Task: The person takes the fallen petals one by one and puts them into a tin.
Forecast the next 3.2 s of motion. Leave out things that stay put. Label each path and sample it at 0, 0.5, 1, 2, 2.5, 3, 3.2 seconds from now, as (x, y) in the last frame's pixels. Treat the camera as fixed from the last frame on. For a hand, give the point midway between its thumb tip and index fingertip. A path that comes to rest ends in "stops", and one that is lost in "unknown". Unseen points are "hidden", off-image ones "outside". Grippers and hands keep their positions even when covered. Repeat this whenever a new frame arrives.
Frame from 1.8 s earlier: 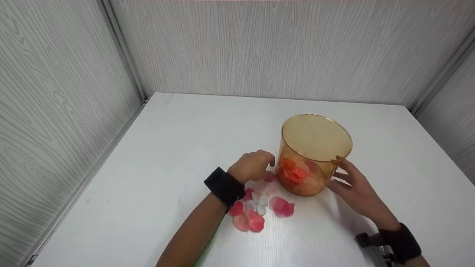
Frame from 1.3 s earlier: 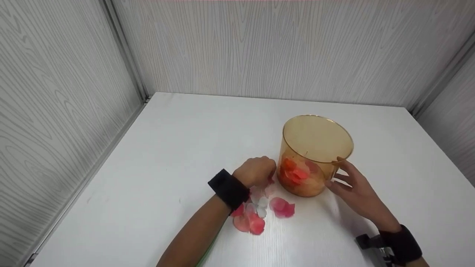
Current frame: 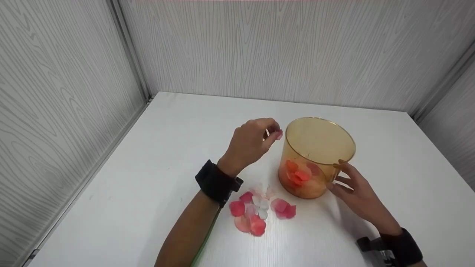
dark pink petal: (279, 135) (294, 136) (300, 146) hidden hidden hidden hidden
pale peach petal: (269, 192) (269, 192) (269, 192) (269, 192) (264, 193) (261, 192) (258, 188)
left hand: (278, 130) (293, 131) (299, 141) (264, 168) (262, 178) (260, 177) (263, 173)

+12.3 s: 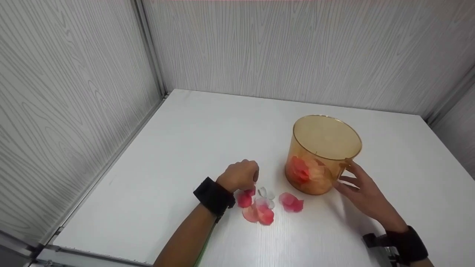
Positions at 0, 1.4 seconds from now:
magenta petal: (251, 191) (264, 170)
left hand: (253, 183) (263, 159)

